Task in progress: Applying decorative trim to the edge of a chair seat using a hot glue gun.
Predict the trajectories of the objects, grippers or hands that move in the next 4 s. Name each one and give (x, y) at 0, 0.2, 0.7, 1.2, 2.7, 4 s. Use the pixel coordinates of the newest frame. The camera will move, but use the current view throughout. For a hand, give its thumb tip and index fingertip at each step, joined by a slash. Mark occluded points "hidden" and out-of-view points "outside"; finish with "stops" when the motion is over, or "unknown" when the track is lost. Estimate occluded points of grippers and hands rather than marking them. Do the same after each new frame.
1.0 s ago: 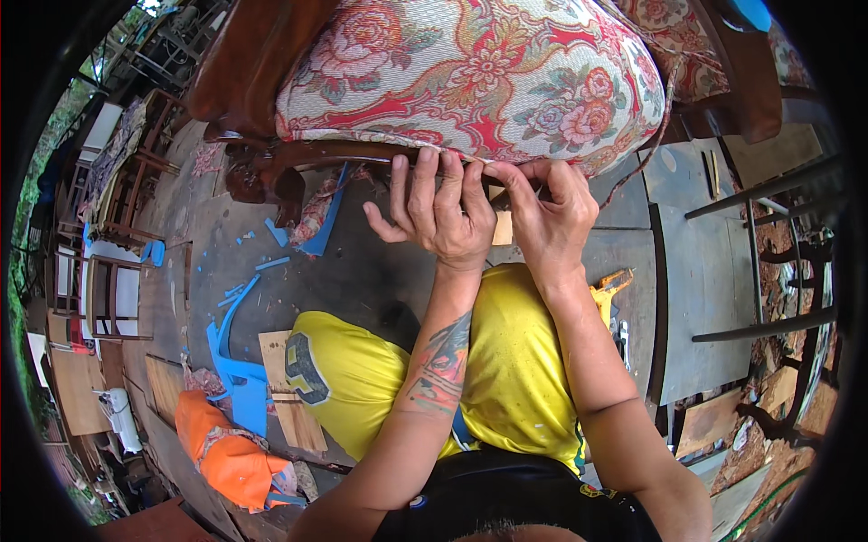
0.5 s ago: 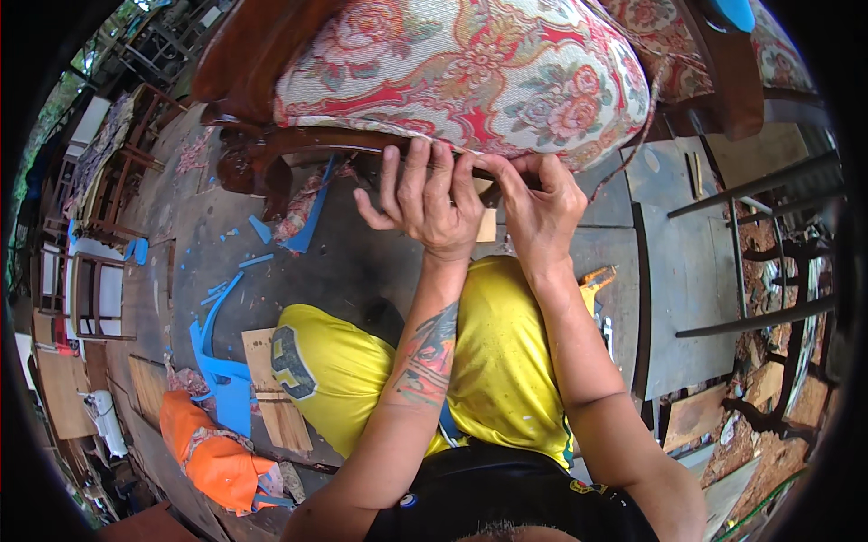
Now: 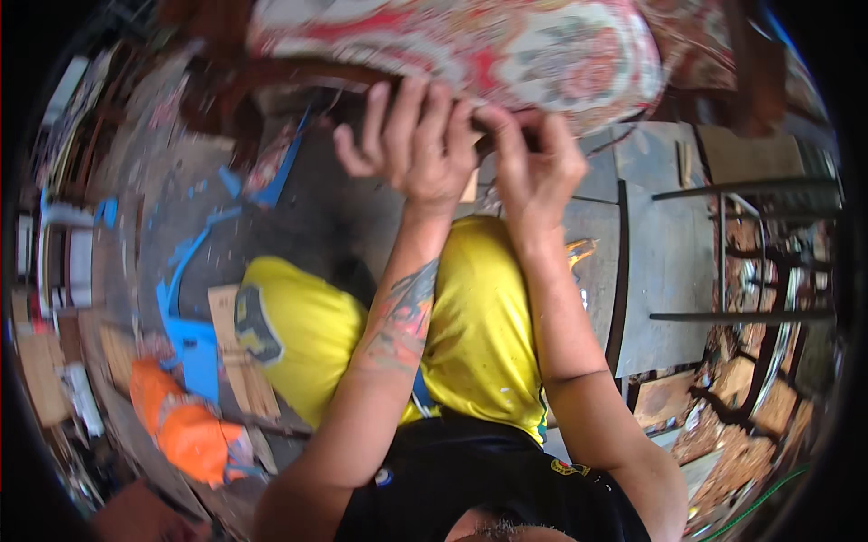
floral fabric trim cord: (480, 107) (539, 85) (510, 82) (493, 98) (489, 96) (515, 114)
left hand: (467, 99)/(451, 85) (518, 91)/(504, 83) (491, 84)/(470, 57) (459, 106)/(459, 82) (184, 222)/(182, 194) (209, 230)/(242, 229)
right hand: (500, 114)/(516, 127) (539, 95)/(550, 115) (519, 85)/(540, 110) (501, 108)/(528, 122) (493, 107)/(523, 120) (514, 129)/(533, 136)

